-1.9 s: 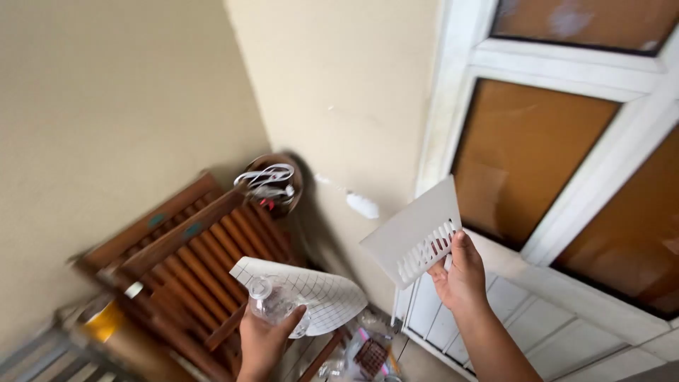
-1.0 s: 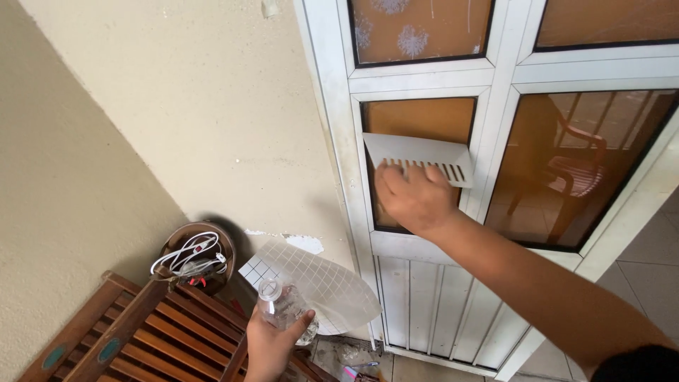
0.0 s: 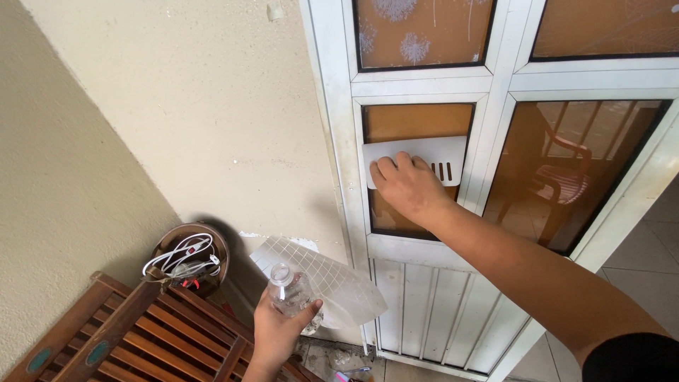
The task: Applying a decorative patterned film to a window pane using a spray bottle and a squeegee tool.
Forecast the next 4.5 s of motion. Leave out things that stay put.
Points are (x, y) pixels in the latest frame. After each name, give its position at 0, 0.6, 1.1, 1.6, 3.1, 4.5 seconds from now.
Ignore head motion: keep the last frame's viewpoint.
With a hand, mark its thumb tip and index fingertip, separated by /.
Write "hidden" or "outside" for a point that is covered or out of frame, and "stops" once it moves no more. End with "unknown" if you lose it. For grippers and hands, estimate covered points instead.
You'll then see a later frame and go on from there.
white slotted plastic squeegee: (418, 158) (419, 146) (387, 152) (383, 144) (390, 246) (389, 272)
clear plastic bottle: (294, 296) (287, 300) (292, 301) (296, 302) (322, 285) (343, 300)
grid-backed window film sheet: (323, 283) (319, 285) (320, 283) (324, 288) (341, 261) (389, 321)
left hand: (318, 301)/(298, 277) (315, 304)/(294, 277) (318, 306)/(298, 284) (322, 306)/(303, 284) (355, 293)/(332, 265) (368, 317)/(359, 287)
right hand: (406, 173)/(385, 168) (408, 168)/(399, 170) (394, 191)/(396, 189) (394, 183)/(397, 183) (400, 228)/(394, 224) (390, 268)/(372, 265)

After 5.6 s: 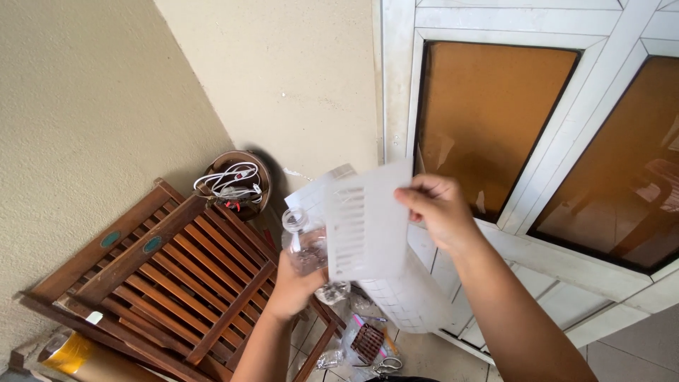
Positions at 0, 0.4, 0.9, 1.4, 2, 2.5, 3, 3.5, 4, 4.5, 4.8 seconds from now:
white slotted plastic squeegee: (367, 221) (419, 201) (441, 184) (450, 100) (520, 120) (493, 122) (477, 85) (470, 106) (465, 90) (401, 187) (424, 226)
clear plastic bottle: (311, 253) (316, 254) (307, 256) (298, 260) (318, 255) (336, 249) (316, 252) (317, 252) (317, 254) (323, 259) (323, 282)
grid-backed window film sheet: (393, 278) (361, 261) (356, 258) (344, 260) (360, 258) (383, 253) (361, 255) (363, 258) (360, 258) (367, 258) (373, 272)
left hand: (343, 269)/(339, 231) (340, 268)/(335, 231) (332, 267)/(325, 230) (324, 270)/(314, 236) (343, 263)/(334, 230) (361, 261)/(353, 227) (341, 260)/(331, 227) (342, 261)/(334, 231) (342, 262)/(334, 232) (347, 269)/(337, 236) (342, 302)/(349, 261)
right hand: (397, 194)/(404, 200) (453, 165)/(439, 158) (452, 169)/(442, 170) (450, 92)/(450, 92) (521, 115)/(526, 116) (531, 152)/(509, 116) (466, 96)/(447, 100) (445, 103)/(439, 95) (436, 80)/(431, 75) (433, 209)/(407, 183) (436, 216)/(433, 211)

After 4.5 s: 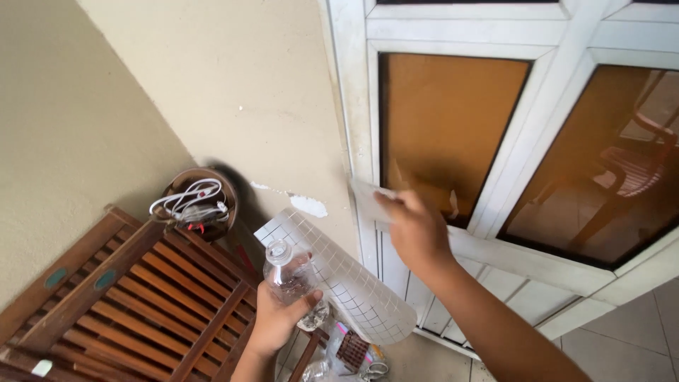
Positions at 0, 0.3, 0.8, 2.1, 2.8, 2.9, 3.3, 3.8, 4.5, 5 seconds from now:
white slotted plastic squeegee: (371, 199) (398, 236) (350, 223) hidden hidden hidden hidden hidden hidden hidden
clear plastic bottle: (294, 283) (292, 314) (289, 306) (300, 333) (378, 276) (370, 284) (310, 299) (275, 284) (266, 261) (270, 250)
grid-backed window film sheet: (341, 278) (346, 297) (347, 290) (329, 331) (379, 261) (366, 267) (296, 264) (273, 236) (277, 215) (285, 206)
small translucent bottle cap: hidden hidden hidden hidden (473, 259) (451, 262) (380, 276) (332, 273) (329, 257) (332, 250)
left hand: (320, 293)/(308, 257) (314, 335)/(320, 286) (311, 321)/(311, 279) (323, 364)/(308, 324) (396, 298)/(370, 265) (392, 307)/(358, 281) (322, 324)/(295, 286) (277, 305)/(262, 261) (273, 281)/(262, 237) (273, 264)/(267, 226)
right hand: (405, 220)/(376, 196) (409, 226)/(406, 220) (345, 242)/(339, 247) (390, 344)/(367, 329) (469, 257)/(451, 251) (450, 272)/(435, 259) (376, 290)/(364, 272) (327, 288)/(325, 262) (327, 270)/(329, 247) (330, 265)/(330, 241)

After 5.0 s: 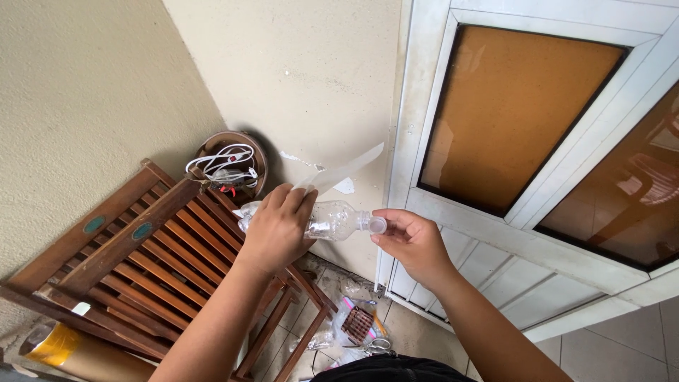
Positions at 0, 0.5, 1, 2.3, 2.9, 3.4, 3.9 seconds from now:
clear plastic bottle: (313, 220) (316, 219) (318, 220) (323, 221) (338, 222) (315, 225) (304, 227)
grid-backed window film sheet: (331, 177) (337, 176) (339, 177) (341, 181) (353, 217) (334, 223) (326, 225)
small translucent bottle cap: (378, 225) (382, 225) (382, 228) (385, 231) (413, 198) (473, 91) (463, 41)
left hand: (313, 233)/(313, 195) (315, 226)/(319, 194) (315, 218)/(322, 194) (318, 216)/(326, 196) (351, 240)/(336, 209) (332, 243)/(313, 216) (324, 244)/(303, 218)
right hand: (375, 239)/(375, 216) (379, 241)/(379, 216) (379, 244)/(381, 217) (382, 247)/(384, 222) (410, 210)/(415, 187) (463, 97)/(483, 78) (451, 45)/(472, 40)

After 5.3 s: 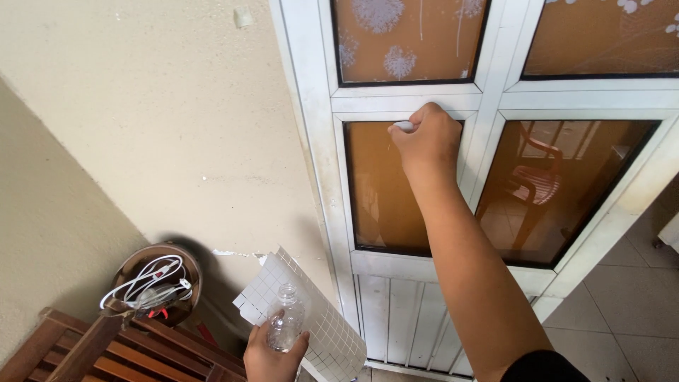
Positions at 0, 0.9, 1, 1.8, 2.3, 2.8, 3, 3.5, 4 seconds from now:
clear plastic bottle: (285, 319) (285, 324) (283, 326) (284, 316) (280, 311) (272, 311) (271, 307) (272, 301) (272, 300)
grid-backed window film sheet: (302, 313) (304, 317) (302, 320) (277, 291) (270, 268) (277, 261) (280, 258) (283, 254) (284, 254)
small translucent bottle cap: (403, 126) (435, 171) (430, 184) (340, 244) (327, 291) (331, 296) (333, 294) stops
left hand: (306, 335)/(280, 311) (307, 340)/(282, 316) (304, 343)/(279, 318) (296, 334)/(268, 302) (279, 335)/(260, 295) (274, 324)/(261, 287) (274, 324)/(263, 283) (272, 313)/(266, 276) (271, 306)/(270, 276)
right hand: (394, 127)/(411, 126) (428, 175)/(439, 175) (423, 187)/(435, 186) (344, 259)/(348, 237) (329, 309)/(333, 284) (332, 311)/(337, 288) (333, 310)/(340, 287) stops

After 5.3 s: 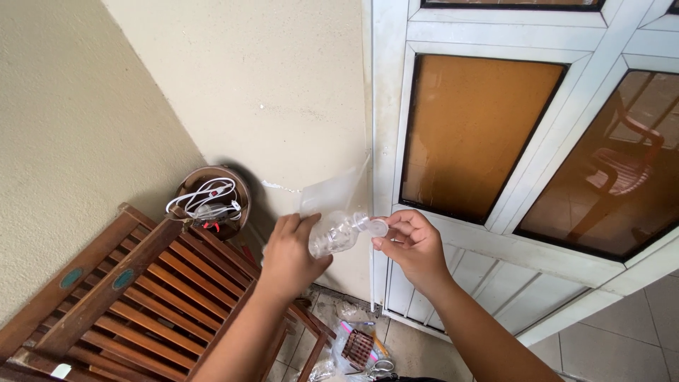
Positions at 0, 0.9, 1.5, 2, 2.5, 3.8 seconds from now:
clear plastic bottle: (332, 235) (304, 247) (302, 257) (310, 254) (330, 249) (338, 263)
grid-backed window film sheet: (332, 197) (316, 239) (313, 250) (320, 248) (341, 243) (340, 249)
small translucent bottle cap: (378, 227) (424, 122) (412, 113) (447, 111) (507, 124) (440, 204)
left hand: (328, 257)/(316, 217) (318, 263)/(300, 239) (316, 273)/(297, 249) (324, 272)/(305, 247) (342, 266)/(325, 239) (346, 280)/(329, 253)
right hand: (374, 242)/(387, 224) (416, 127)/(433, 122) (407, 116)/(420, 115) (439, 112)/(453, 115) (497, 129)/(513, 129) (437, 207)/(452, 202)

